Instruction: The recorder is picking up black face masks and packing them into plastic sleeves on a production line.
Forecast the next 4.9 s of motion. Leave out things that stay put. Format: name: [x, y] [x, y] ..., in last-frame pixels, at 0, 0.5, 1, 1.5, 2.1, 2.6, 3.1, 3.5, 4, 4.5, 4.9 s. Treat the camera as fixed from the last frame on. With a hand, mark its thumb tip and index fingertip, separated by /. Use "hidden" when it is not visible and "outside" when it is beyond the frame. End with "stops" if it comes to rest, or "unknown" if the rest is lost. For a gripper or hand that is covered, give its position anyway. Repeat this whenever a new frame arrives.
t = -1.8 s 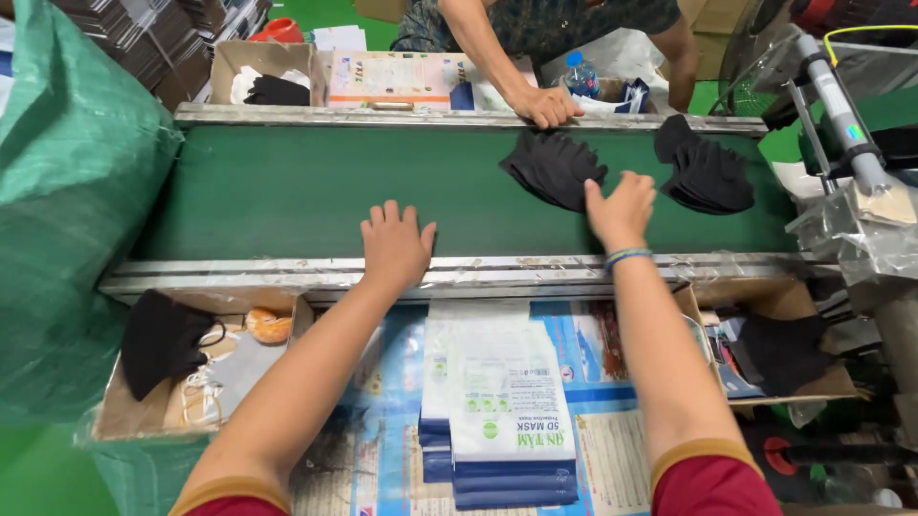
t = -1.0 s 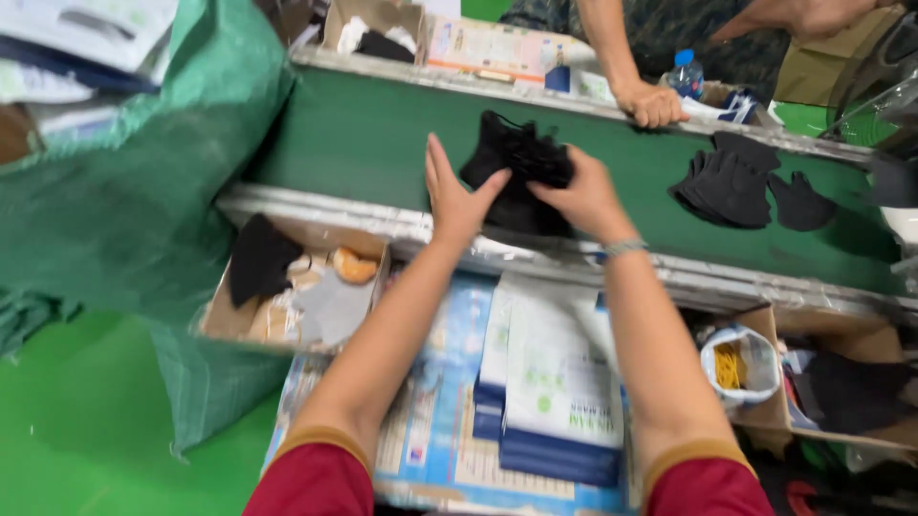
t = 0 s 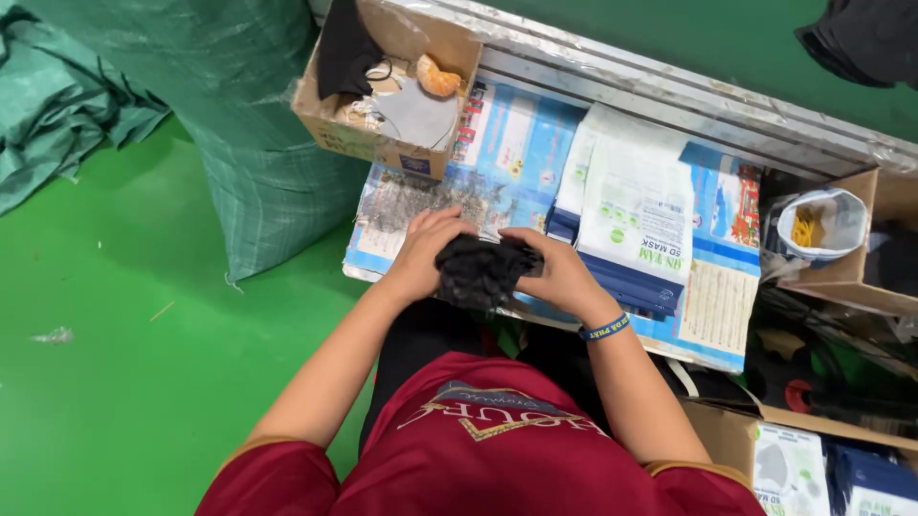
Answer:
stack of black face masks: [485, 271] [487, 278] [516, 306] [602, 346] [589, 356] [598, 348] [583, 262] [537, 232] hidden hidden hidden
white and blue plastic mask sleeve: [638, 215] [638, 215] [638, 215] [638, 215] [636, 212] [644, 228] [636, 230] [617, 234] [590, 312] [596, 322] [584, 320]
left hand: [464, 260]/[472, 232] [482, 284]/[485, 248] [489, 325]/[506, 294] [586, 348]/[588, 330] [579, 342]/[576, 336] [590, 345]/[610, 296] [567, 252]/[597, 227] [554, 239]/[555, 230] [537, 353]/[552, 337] [593, 311]/[603, 263] [592, 303]/[593, 280]
right hand: [510, 282]/[504, 234] [487, 298]/[485, 243] [511, 358]/[508, 328] [627, 291]/[631, 274] [639, 284]/[639, 279] [639, 251]/[622, 240] [635, 237]/[625, 216] [556, 270]/[571, 218] [545, 357]/[535, 328] [606, 304]/[598, 293] [606, 304]/[606, 300]

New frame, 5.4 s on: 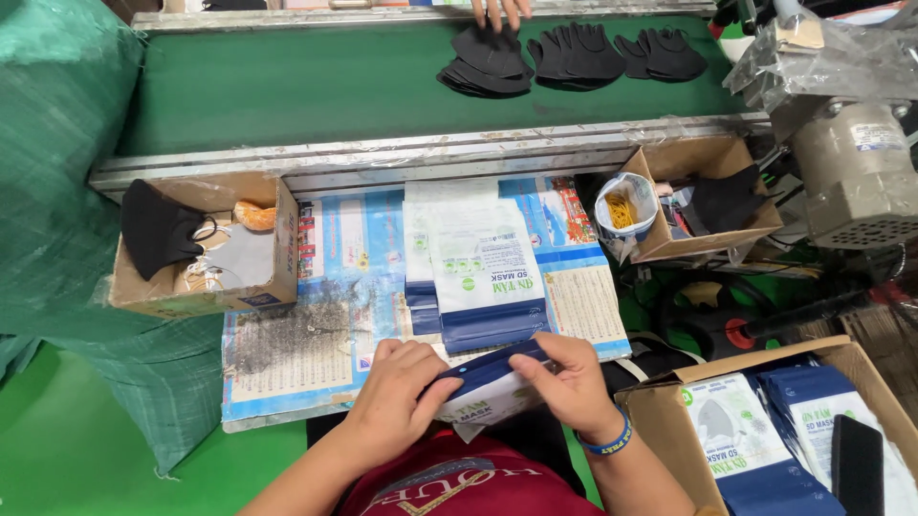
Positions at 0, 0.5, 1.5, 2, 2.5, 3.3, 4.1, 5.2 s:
stack of black face masks: [577, 57] [577, 57] [577, 57] [443, 67] [384, 83] [330, 325] [342, 361] [391, 360]
left hand: [453, 386]/[443, 382] [469, 395]/[464, 388] [326, 348]/[313, 326] [335, 328]/[333, 317] [386, 96]/[339, 81] [349, 351]/[286, 277] [360, 376]/[342, 333] [22, 37]/[8, 7]
right hand: [518, 363]/[515, 362] [497, 395]/[494, 387] [497, 211]/[496, 173] [446, 97]/[475, 97] [390, 121]/[406, 107] [354, 338]/[344, 302] [363, 354]/[376, 333] [411, 376]/[405, 360]

